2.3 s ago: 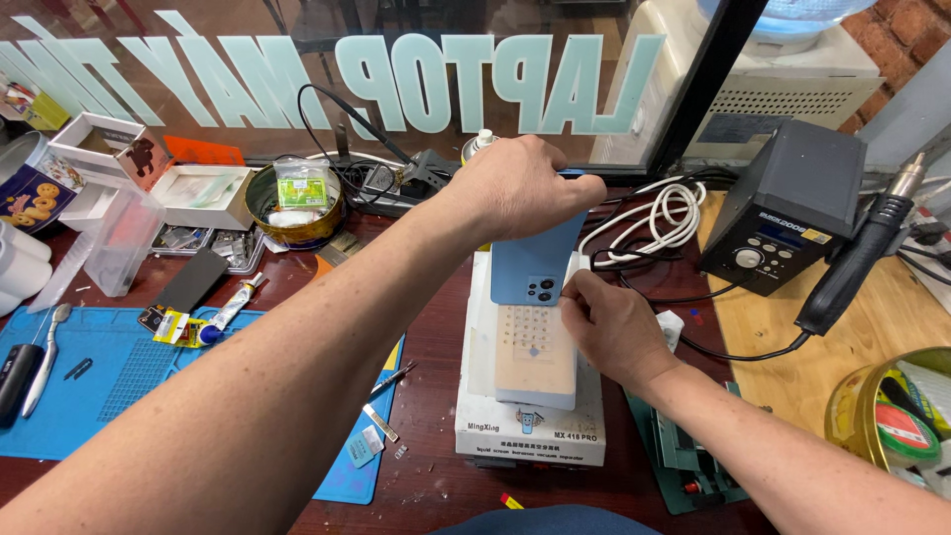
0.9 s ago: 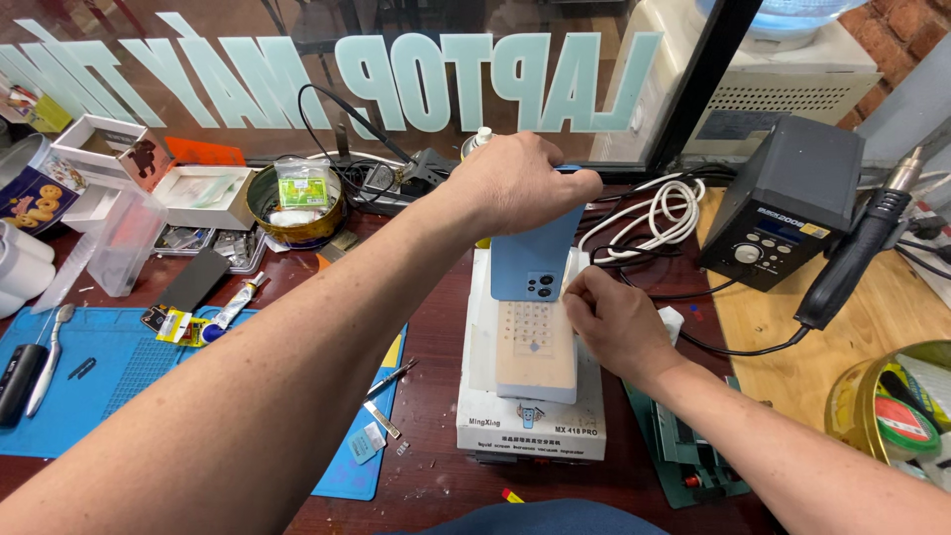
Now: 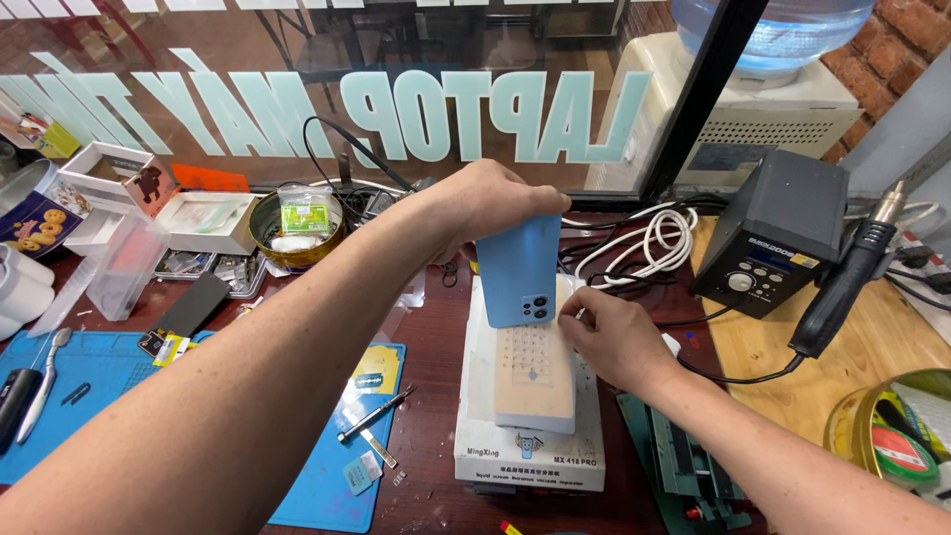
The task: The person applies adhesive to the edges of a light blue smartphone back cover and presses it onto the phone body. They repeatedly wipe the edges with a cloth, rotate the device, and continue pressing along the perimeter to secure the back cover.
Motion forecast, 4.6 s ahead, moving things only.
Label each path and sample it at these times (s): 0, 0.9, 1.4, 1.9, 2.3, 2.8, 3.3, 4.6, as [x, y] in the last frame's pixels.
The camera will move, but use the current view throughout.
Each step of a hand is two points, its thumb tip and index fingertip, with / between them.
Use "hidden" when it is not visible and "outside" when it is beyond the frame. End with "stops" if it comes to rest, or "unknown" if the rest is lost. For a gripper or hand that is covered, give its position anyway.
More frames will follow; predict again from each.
light blue smartphone with loose back cover: [520, 267] [528, 303] [523, 327] [529, 327] [531, 331] [531, 330] [534, 333] [538, 304]
left hand: [558, 206]/[528, 219] [468, 300]/[503, 295] [500, 341]/[526, 321] [512, 347]/[534, 322] [512, 348]/[535, 324] [514, 348]/[538, 323] [518, 352]/[542, 325] [510, 307]/[530, 276]
right hand: [564, 320]/[568, 320] [559, 261]/[568, 267] [547, 294]/[565, 260] [552, 282]/[570, 255] [565, 283]/[567, 259] [568, 282]/[568, 259] [566, 287]/[570, 261] [558, 314]/[576, 298]

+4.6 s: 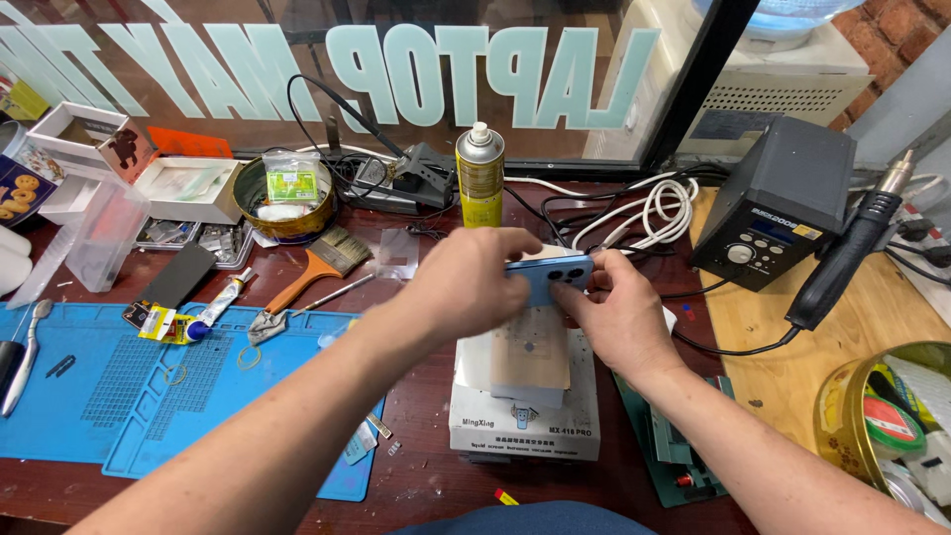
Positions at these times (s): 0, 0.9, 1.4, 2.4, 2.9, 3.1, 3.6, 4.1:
light blue smartphone with loose back cover: [535, 279] [505, 278] stops
small translucent squeeze bottle: hidden [615, 307] [635, 263] [624, 249] [661, 284] [616, 307] [603, 318] [603, 318]
thin clear plastic pry sheet: hidden hidden [581, 206] [579, 206] [580, 208] [583, 211] [589, 219] [578, 233]
left hand: [507, 283]/[527, 251] [547, 282]/[545, 261] [536, 301]/[537, 249] [534, 301]/[539, 249] [534, 296]/[542, 249] [555, 289]/[554, 246] [560, 282]/[554, 254] [569, 276]/[563, 246]
right hand: [555, 290]/[574, 273] [607, 309]/[620, 291] [621, 257]/[615, 241] [612, 249]/[610, 237] [653, 270]/[652, 250] [616, 309]/[628, 289] [662, 265]/[661, 216] [588, 239]/[579, 227]

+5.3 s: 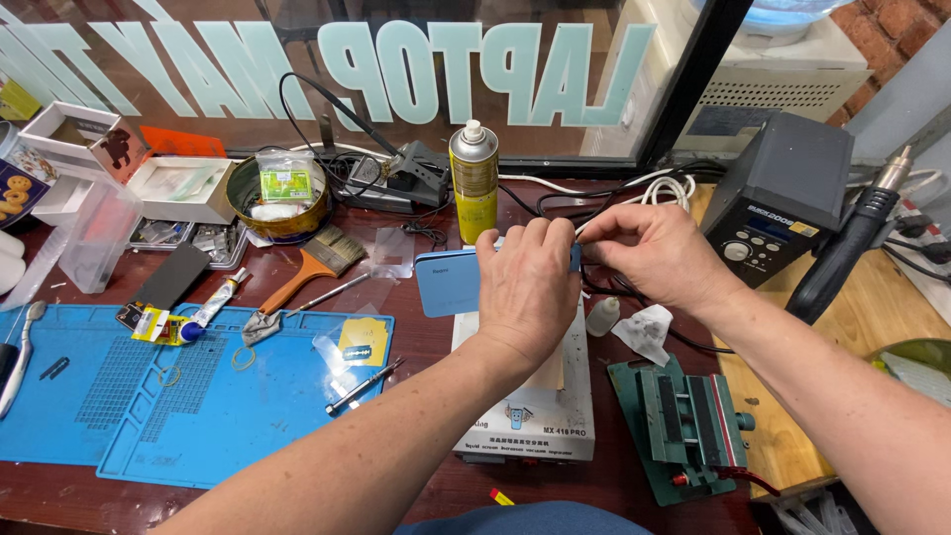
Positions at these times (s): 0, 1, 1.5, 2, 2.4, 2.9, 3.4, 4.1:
right hand: [594, 247]/[581, 241] [588, 250]/[584, 247] [587, 251]/[581, 247] [598, 242]/[594, 237] [606, 240]/[598, 223] [600, 243]/[590, 236] [594, 249]/[588, 242] [588, 249]/[582, 247]

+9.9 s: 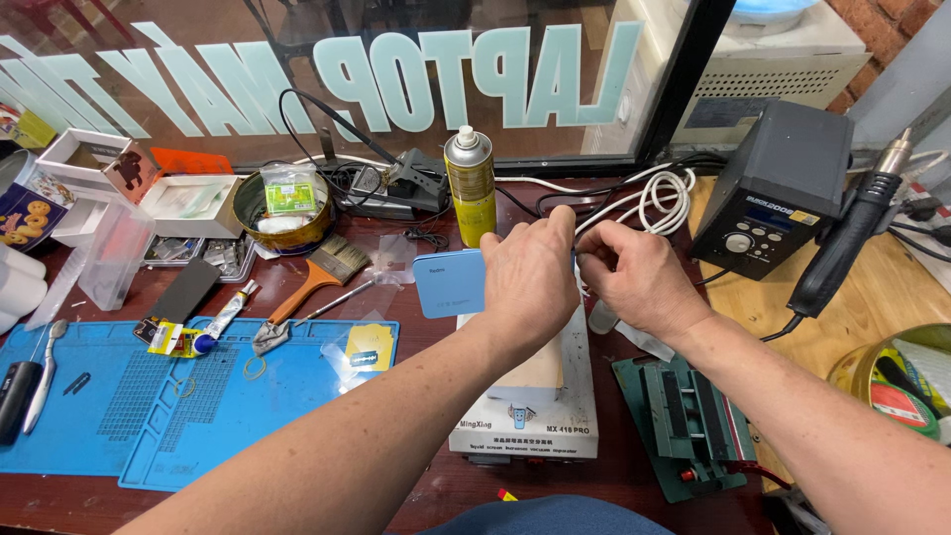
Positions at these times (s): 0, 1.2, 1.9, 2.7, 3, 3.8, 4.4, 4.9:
small translucent squeeze bottle: [602, 318] [602, 318] [602, 318] [602, 318] [610, 316] [656, 246] [639, 245] [638, 242]
thin clear plastic pry sheet: [576, 256] [578, 259] [578, 252] [596, 257] hidden hidden hidden hidden
left hand: [554, 265]/[561, 247] [557, 264]/[563, 243] [560, 275]/[568, 249] [557, 283]/[558, 247] stops
right hand: [581, 261]/[581, 259] [582, 259]/[580, 254] [583, 253]/[581, 244] [671, 257]/[664, 241] [612, 338]/[621, 294] [641, 262]/[649, 228] [628, 261]/[634, 229] [629, 252]/[636, 230]

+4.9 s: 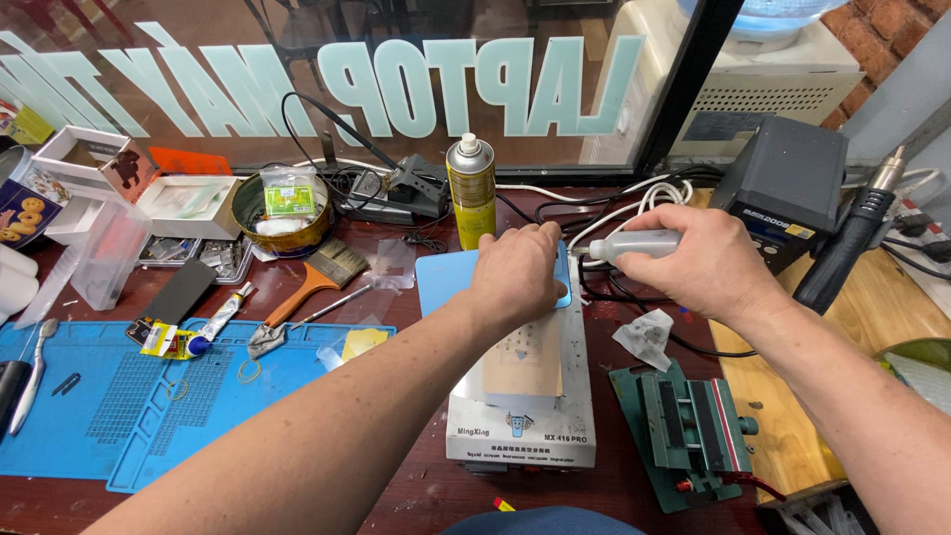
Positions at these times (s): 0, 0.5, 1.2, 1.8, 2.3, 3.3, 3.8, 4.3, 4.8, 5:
small translucent squeeze bottle: [637, 247] [655, 284] [608, 324] stops
left hand: [557, 291]/[549, 253] [559, 293]/[553, 245] [563, 288]/[562, 243] [550, 270]/[558, 244] [551, 275]/[559, 247] [549, 274]/[560, 250] [550, 275]/[559, 250] [558, 293]/[565, 237] [551, 295]/[556, 234] [552, 295]/[565, 243]
right hand: [627, 258]/[634, 237] [647, 288]/[651, 265] [669, 291]/[669, 255] [582, 257]/[580, 252] [580, 262]/[578, 258] [577, 269]/[576, 263] [576, 271]/[577, 266] [578, 268]/[576, 263] stops

